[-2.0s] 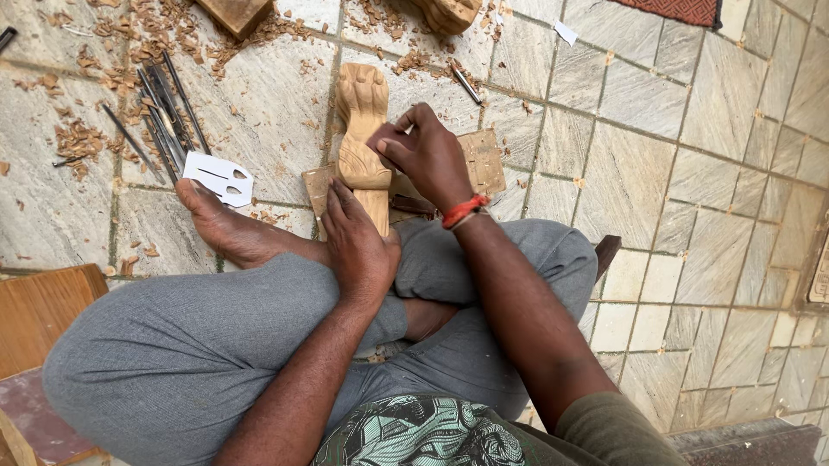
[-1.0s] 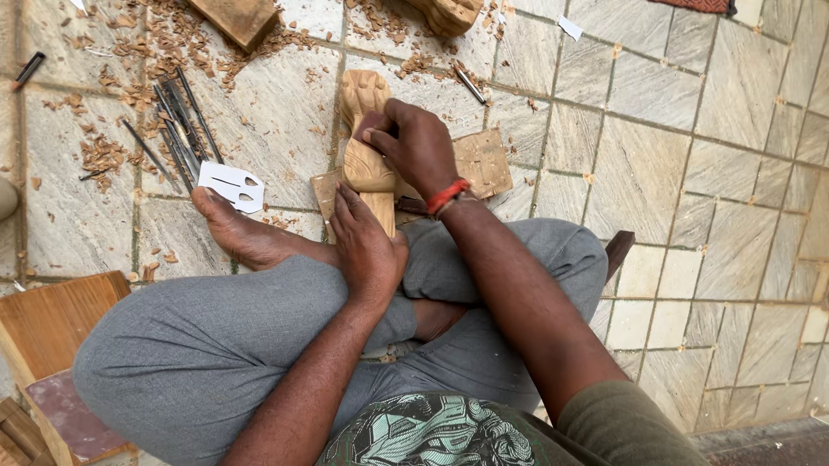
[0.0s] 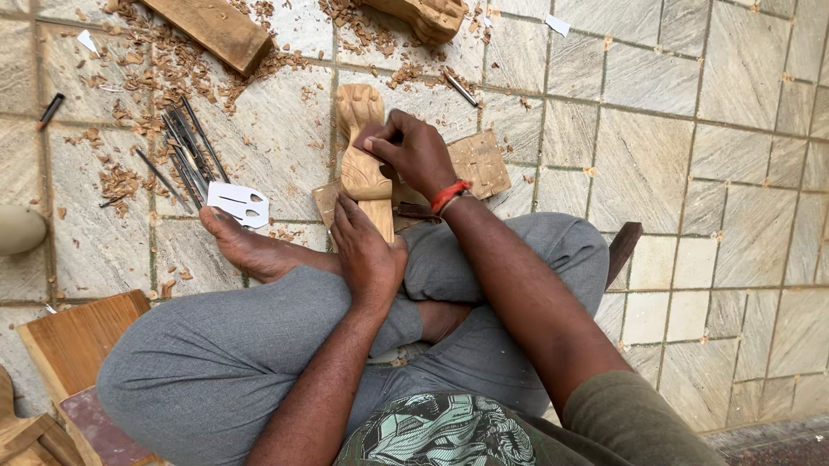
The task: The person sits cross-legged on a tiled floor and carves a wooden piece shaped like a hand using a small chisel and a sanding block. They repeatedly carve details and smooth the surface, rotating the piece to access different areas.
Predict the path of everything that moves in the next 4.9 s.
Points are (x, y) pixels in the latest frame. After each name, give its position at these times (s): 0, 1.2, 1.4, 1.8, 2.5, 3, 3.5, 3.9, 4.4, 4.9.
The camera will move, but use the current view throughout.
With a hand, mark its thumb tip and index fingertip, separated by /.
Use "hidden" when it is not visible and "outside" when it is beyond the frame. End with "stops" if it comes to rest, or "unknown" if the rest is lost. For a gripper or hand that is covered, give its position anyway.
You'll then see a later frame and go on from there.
carved wooden paw-shaped piece: (365, 163) (366, 168) (364, 162) (370, 178) (376, 156) (356, 152) (358, 145) (361, 141) (372, 148) (366, 148)
flat maroon sandpaper piece: (368, 137) (410, 128) (446, 150) (447, 154) (390, 189) (357, 151) (338, 146) (336, 163) (448, 135) (352, 91)
left hand: (397, 236)/(338, 194) (410, 235)/(340, 200) (398, 214)/(340, 205) (358, 244)/(322, 203) (397, 212)/(350, 187) (398, 221)/(341, 181) (404, 219)/(341, 180) (402, 219)/(344, 181) (417, 211)/(342, 176) (403, 212)/(342, 170)
right hand: (367, 142)/(383, 144) (406, 132)/(422, 140) (456, 140)/(455, 152) (452, 142)/(451, 140) (397, 195)/(401, 178) (362, 158)/(366, 140) (340, 155)/(344, 130) (341, 180)/(335, 154) (455, 121)/(451, 129) (355, 97)/(351, 85)

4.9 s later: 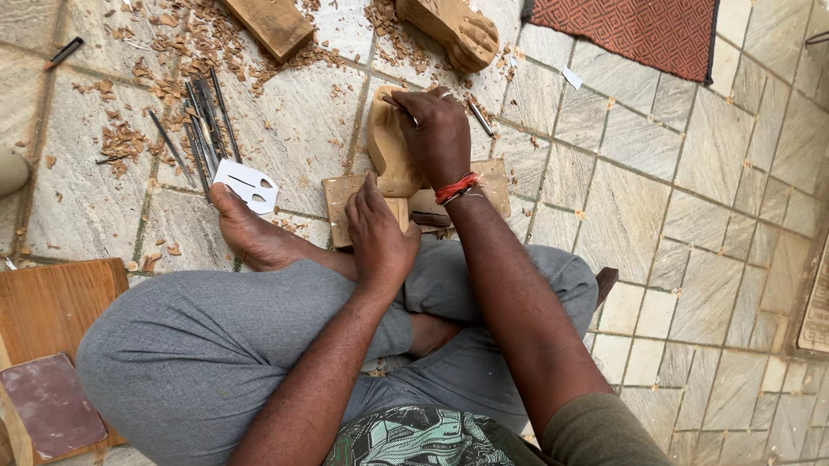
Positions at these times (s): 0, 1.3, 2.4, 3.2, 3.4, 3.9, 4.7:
carved wooden paw-shaped piece: (391, 158) (391, 157) (388, 155) (403, 170) (388, 171) (379, 196) (383, 194)
flat maroon sandpaper piece: (392, 101) (398, 127) (369, 139) (506, 165) (519, 163) (478, 181) (491, 203)
narrow folded dark sandpaper strip: (431, 219) (431, 219) (431, 219) (431, 219) (431, 219) (431, 219) (415, 226)
left hand: (415, 226)/(365, 175) (415, 222)/(367, 172) (414, 220)/(369, 172) (365, 222)/(361, 175) (348, 217)/(342, 179) (327, 230)/(329, 185) (334, 242)/(321, 199)
right hand: (394, 107)/(393, 95) (396, 129)/(401, 127) (378, 154)/(372, 139) (500, 168)/(499, 153) (514, 153)/(509, 143) (483, 166)/(477, 148) (428, 232)/(442, 222)

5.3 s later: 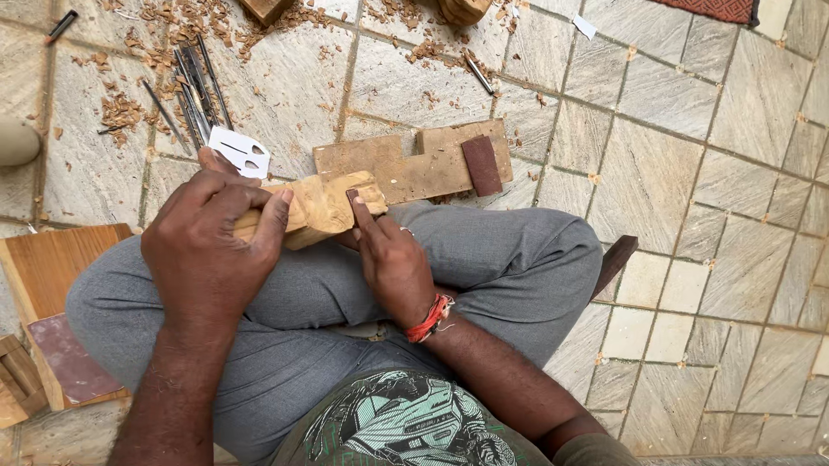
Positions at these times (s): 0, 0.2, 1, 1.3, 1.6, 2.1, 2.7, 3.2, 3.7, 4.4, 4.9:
narrow folded dark sandpaper strip: (354, 197) (350, 184) (337, 171) (339, 161) (347, 161) (337, 169) (346, 182) (349, 180) (354, 156) (359, 191) (359, 169)
left hand: (282, 199)/(264, 204) (276, 197)/(264, 199) (236, 190)/(241, 171) (233, 194)/(240, 173) (237, 198)/(248, 179) (233, 199)/(244, 179) (229, 195)/(240, 175) (239, 204)/(254, 180) (226, 202)/(239, 173) (223, 200)/(235, 169) (220, 212)/(235, 178)
right hand: (359, 237)/(354, 199) (368, 223)/(351, 181) (359, 209)/(339, 163) (368, 200)/(343, 162) (371, 200)/(353, 158) (356, 198)/(339, 170) (360, 222)/(348, 175) (368, 213)/(352, 176) (357, 165)/(351, 150) (378, 222)/(363, 182) (384, 196)/(362, 167)

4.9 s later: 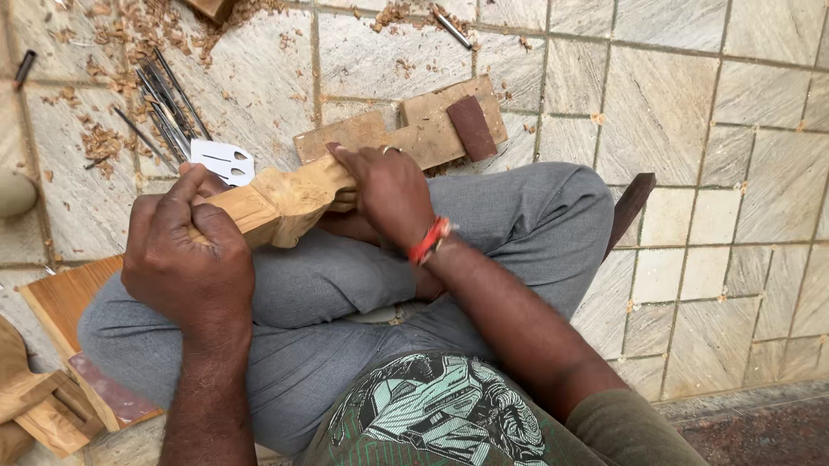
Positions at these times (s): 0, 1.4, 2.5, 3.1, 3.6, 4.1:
carved wooden paw-shaped piece: (276, 203) (291, 214) (292, 207) (289, 214) (293, 210) (255, 179)
narrow folded dark sandpaper strip: (334, 149) (351, 163) (358, 159) (345, 156) (344, 166) (373, 180)
left hand: (189, 219)/(197, 182) (284, 244)/(240, 221) (277, 242)/(231, 219) (293, 248)/(251, 220) (290, 249)/(253, 220) (197, 134)/(113, 113)
right hand: (364, 172)/(336, 147) (379, 197)/(354, 159) (375, 184)/(361, 155) (368, 200)/(348, 157) (363, 202)/(340, 164) (380, 169)/(369, 152)

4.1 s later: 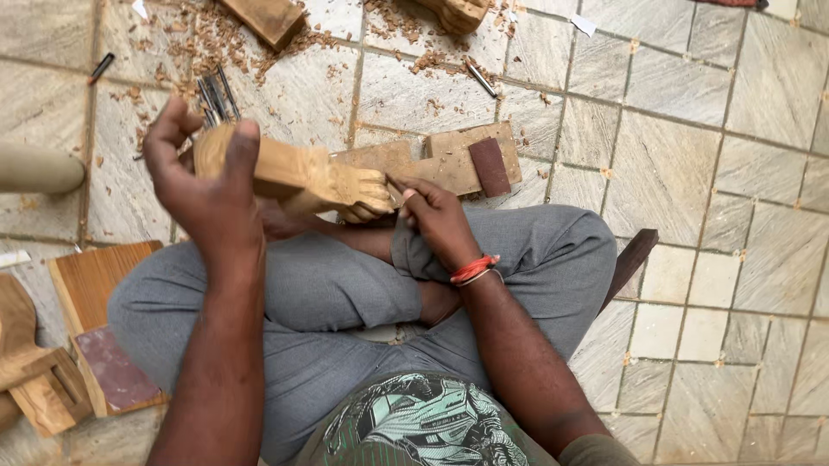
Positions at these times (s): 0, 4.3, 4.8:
carved wooden paw-shaped piece: (298, 173) hidden (310, 146)
flat maroon sandpaper piece: (490, 167) (362, 158) (421, 167)
right hand: (405, 186)/(396, 170) (353, 174)/(356, 162) (429, 152)/(418, 160)

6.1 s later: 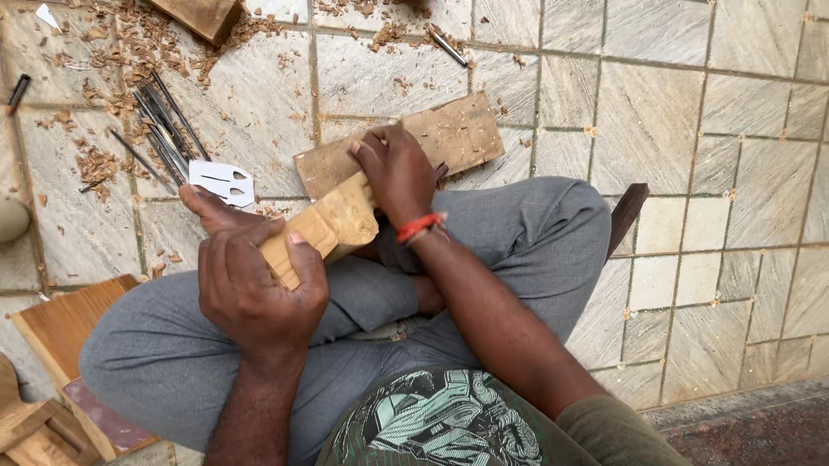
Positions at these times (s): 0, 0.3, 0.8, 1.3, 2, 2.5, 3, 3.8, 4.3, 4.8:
carved wooden paw-shaped piece: (324, 225) (321, 229) (320, 209) (323, 216) (304, 225) (305, 226) (320, 203) (356, 192) stops
flat maroon sandpaper piece: (356, 155) (355, 163) (372, 167) (389, 140) (360, 216) (352, 205) (416, 161) (362, 181) (377, 184) (376, 198)
left hand: (286, 233)/(273, 233) (284, 236)/(272, 238) (262, 230)/(265, 222) (256, 235)/(265, 217) (255, 232)/(242, 209) (255, 237)/(248, 217) (259, 209)/(252, 202) (378, 201)/(370, 159) (374, 200)/(373, 170) (352, 176)/(351, 167)
right hand: (355, 144)/(376, 137) (355, 152)/(375, 149) (370, 163)/(387, 145) (388, 134)/(407, 120) (371, 239)/(363, 198) (389, 237)/(352, 194) (431, 174)/(417, 141) (383, 222)/(380, 179) (401, 196)/(390, 174) (386, 194)/(383, 173)

